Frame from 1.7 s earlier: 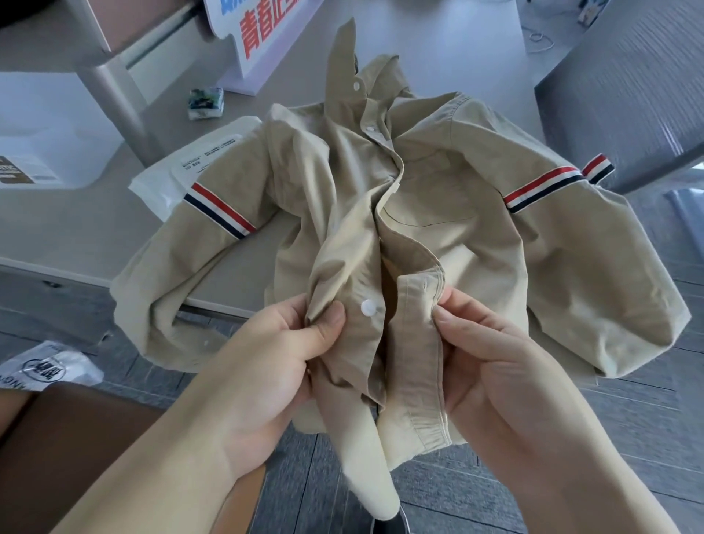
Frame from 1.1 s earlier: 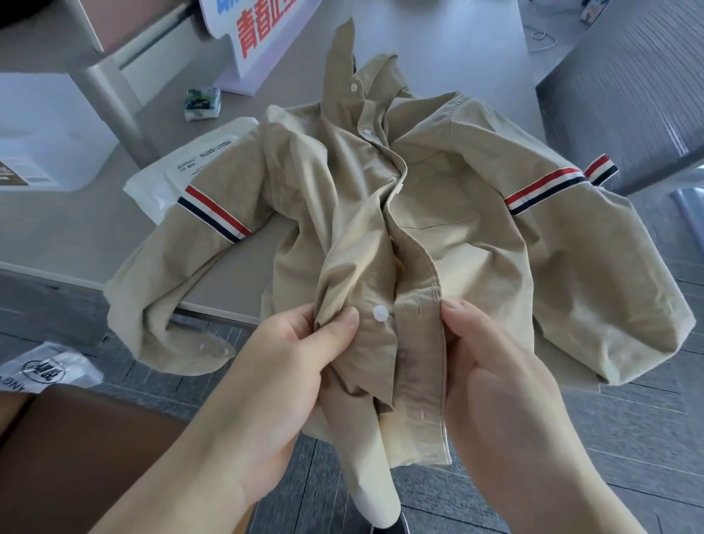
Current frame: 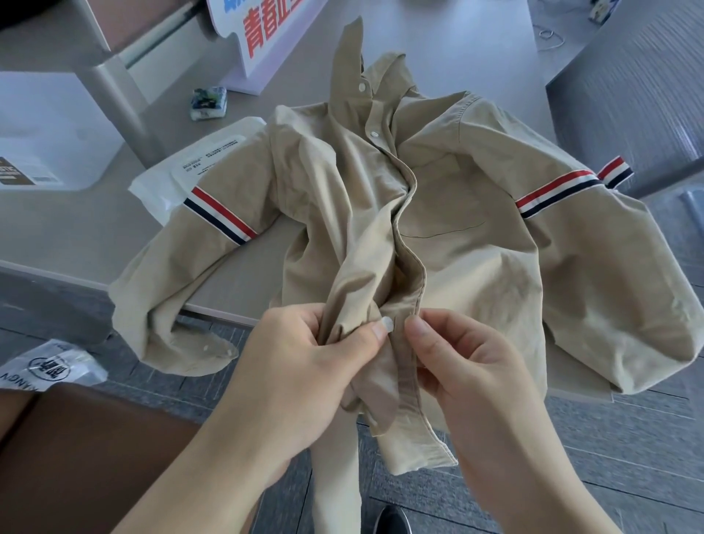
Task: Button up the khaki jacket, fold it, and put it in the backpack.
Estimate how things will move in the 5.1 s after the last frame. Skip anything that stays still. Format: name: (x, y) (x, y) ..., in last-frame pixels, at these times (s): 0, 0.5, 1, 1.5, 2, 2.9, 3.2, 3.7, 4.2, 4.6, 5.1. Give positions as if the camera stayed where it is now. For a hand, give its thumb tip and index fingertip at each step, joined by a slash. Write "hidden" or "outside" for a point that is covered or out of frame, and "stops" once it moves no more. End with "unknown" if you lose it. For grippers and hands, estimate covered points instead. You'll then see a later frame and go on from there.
khaki button-up jacket with striped sleeves: (409, 233) (409, 230) (413, 227) (410, 229) (411, 239) (407, 245) (413, 266) (414, 295) (429, 327) (444, 353) (430, 319)
left hand: (390, 323)/(375, 351) (392, 317)/(381, 347) (381, 317)/(371, 356) (390, 307)/(386, 349) (393, 306)/(375, 339) (387, 309)/(388, 325) (361, 381)/(331, 353) (411, 381)/(355, 361) (410, 475)/(402, 508) (425, 452)/(440, 507) (436, 432)/(388, 395)
right hand: (406, 324)/(380, 330) (408, 324)/(387, 340) (381, 316)/(381, 320) (390, 325)/(391, 340) (395, 326)/(394, 333) (380, 416)/(385, 412) (454, 442)/(440, 444) (475, 467)/(448, 460) (464, 481)/(452, 496) outside/(470, 500) outside/(508, 521)

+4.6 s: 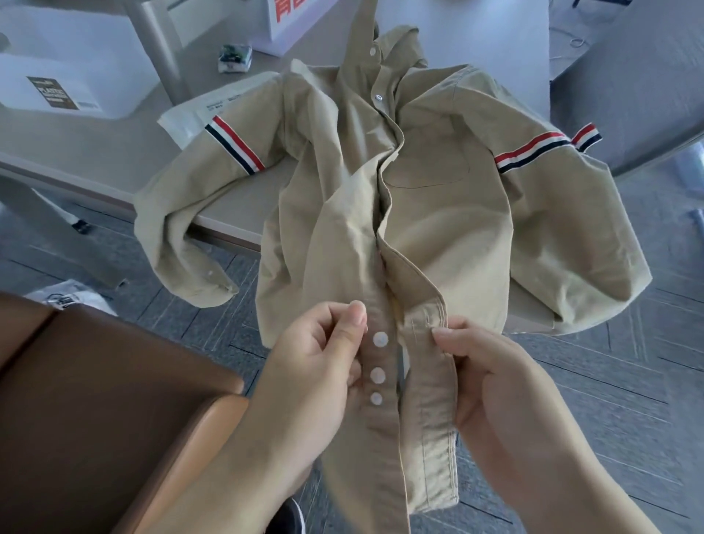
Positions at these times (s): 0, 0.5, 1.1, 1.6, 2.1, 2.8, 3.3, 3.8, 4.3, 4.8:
left hand: (371, 297)/(378, 340) (397, 334)/(360, 304) (368, 332)/(359, 373) (387, 323)/(386, 341) (375, 316)/(367, 321) (392, 334)/(406, 336) (389, 328)/(400, 338) (392, 315)/(392, 356) (395, 318)/(395, 344) (382, 330)/(375, 357)
right hand: (421, 352)/(402, 338) (427, 363)/(429, 353) (415, 342)/(398, 347) (392, 338)/(376, 345) (405, 331)/(384, 342) (398, 325)/(381, 336) (410, 331)/(372, 348) (370, 327)/(369, 339) (394, 331)/(390, 349) (388, 333)/(385, 344)

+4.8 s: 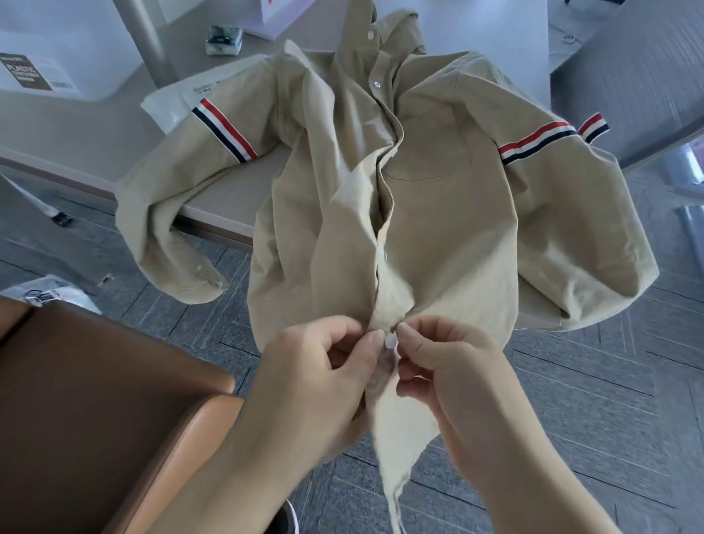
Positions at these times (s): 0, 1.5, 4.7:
khaki button-up jacket with striped sleeves: (394, 220) (416, 82) (433, 73)
left hand: (386, 329)/(379, 358) (359, 27)/(337, 49) (301, 37)/outside
right hand: (392, 332)/(389, 344) (507, 36)/(499, 28) (547, 62)/(547, 67)

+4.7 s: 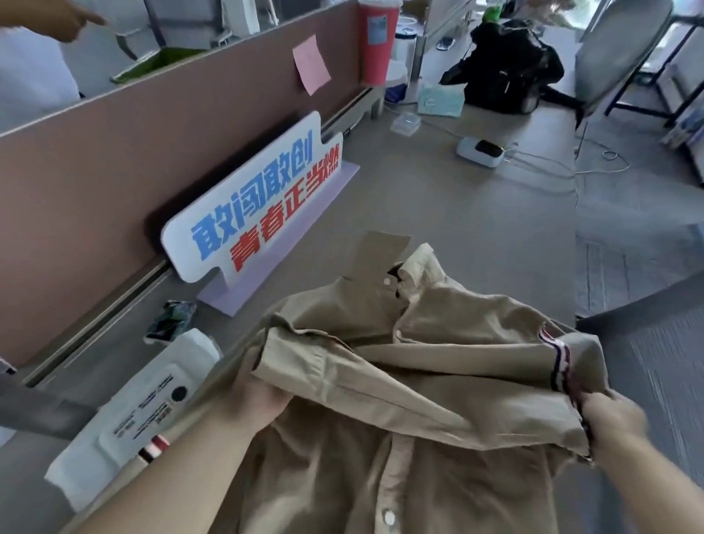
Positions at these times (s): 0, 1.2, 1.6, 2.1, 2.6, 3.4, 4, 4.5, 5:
khaki button-up jacket with striped sleeves: (407, 413) outside (360, 461) (398, 470) (394, 469) outside (388, 458) (403, 389) outside
left hand: (247, 356)/(316, 312) outside (243, 378)/(260, 363) (308, 411)/(326, 393) (276, 435)/(237, 380) outside (242, 325)/(261, 320) (355, 422)/(333, 393) (635, 480)/(691, 285)
right hand: (568, 392)/(569, 394) outside/(14, 434) (385, 419)/(365, 418) (335, 424)/(331, 361) (498, 405)/(481, 439) outside (586, 380)/(588, 402) (426, 453)/(432, 470) outside

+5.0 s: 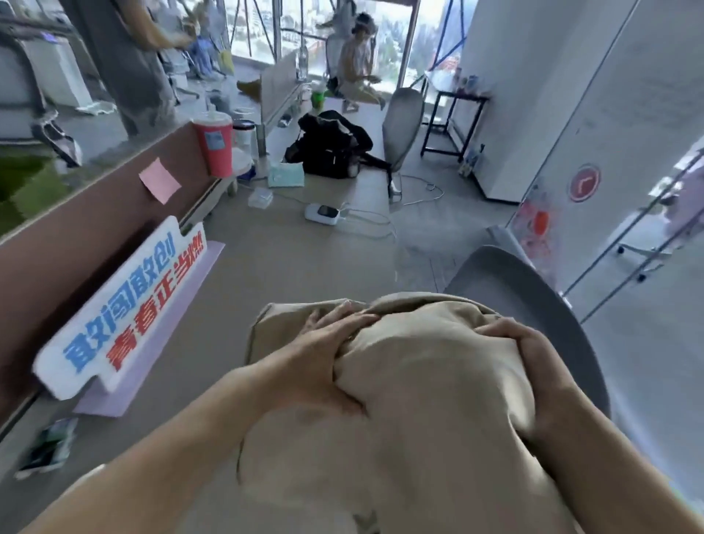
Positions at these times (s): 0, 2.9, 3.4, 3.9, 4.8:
khaki button-up jacket with striped sleeves: (418, 413) hidden hidden (349, 97) hidden
black backpack: (330, 143) (330, 143) (350, 85) (343, 106) (336, 123)

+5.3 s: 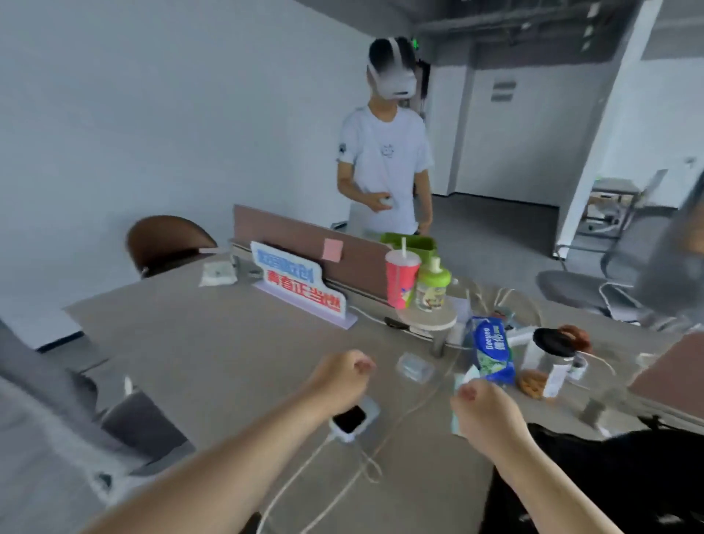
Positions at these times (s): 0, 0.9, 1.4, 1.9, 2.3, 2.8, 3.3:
brown leather chair: (167, 244) (167, 244) (167, 244) (152, 246) (178, 264) (183, 279) (196, 290)
left hand: (367, 369)/(376, 374) outside outside (96, 205)/(100, 204) (167, 206)/(173, 203) (189, 230)/(201, 232) (213, 229)/(224, 232)
right hand: (464, 390)/(458, 402) outside (27, 248)/(23, 251) (127, 228)/(124, 227) (161, 237)/(161, 241) (145, 240)/(141, 249) (150, 250)/(146, 257)

